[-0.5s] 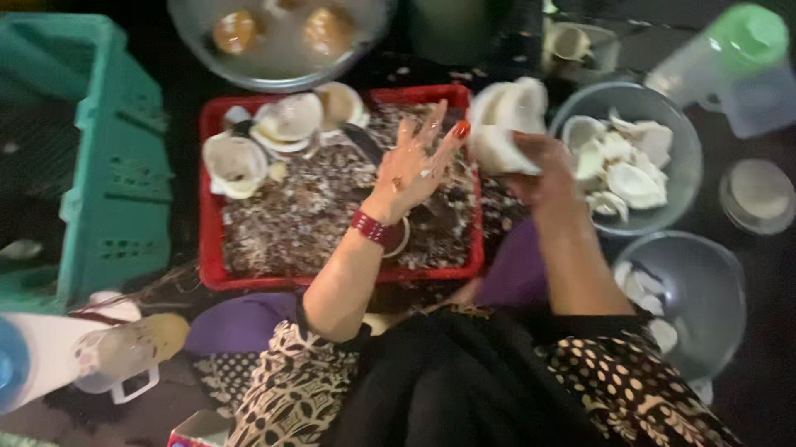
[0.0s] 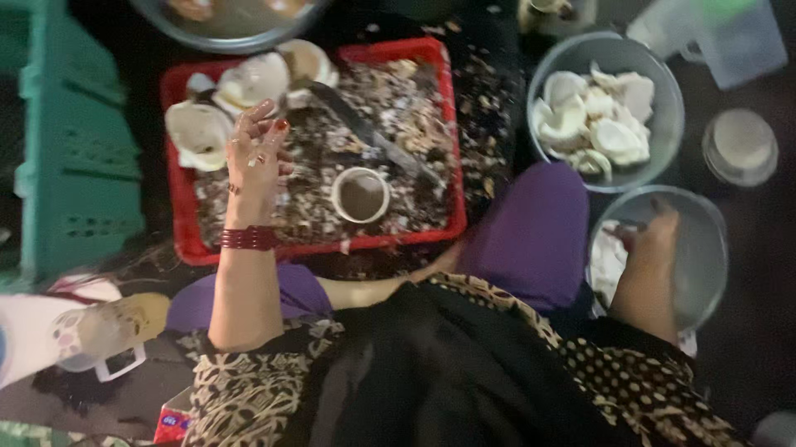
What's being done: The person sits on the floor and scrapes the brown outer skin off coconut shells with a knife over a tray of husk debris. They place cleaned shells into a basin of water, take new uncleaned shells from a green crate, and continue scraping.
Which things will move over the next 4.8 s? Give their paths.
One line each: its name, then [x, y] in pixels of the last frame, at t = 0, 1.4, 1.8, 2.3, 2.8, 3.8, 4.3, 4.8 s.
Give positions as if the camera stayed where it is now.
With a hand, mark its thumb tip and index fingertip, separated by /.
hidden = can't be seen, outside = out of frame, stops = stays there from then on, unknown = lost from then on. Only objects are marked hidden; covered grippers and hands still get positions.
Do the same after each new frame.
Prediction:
stack of white coconut flesh pieces: [609, 258] hidden hidden [580, 277] stops
whole brown coconut: hidden outside [290, 116] [342, 174] [350, 166] [349, 178] [349, 172] [352, 171]
dark-bladed knife: [367, 129] [367, 129] [367, 129] [362, 105] [393, 124] [406, 177] [361, 194] [356, 168]
left hand: [284, 128]/[272, 104] [242, 113]/[212, 85] [310, 158]/[252, 86] [368, 209]/[314, 145] [374, 184]/[346, 143] [372, 218]/[324, 147] [374, 210]/[324, 139] [374, 208]/[328, 140]
right hand: [645, 186]/[641, 184] outside [325, 72]/[304, 43] [371, 135]/[372, 105] [400, 137]/[393, 110] [392, 150]/[395, 174] [372, 199]/[369, 139] [370, 197]/[378, 147]

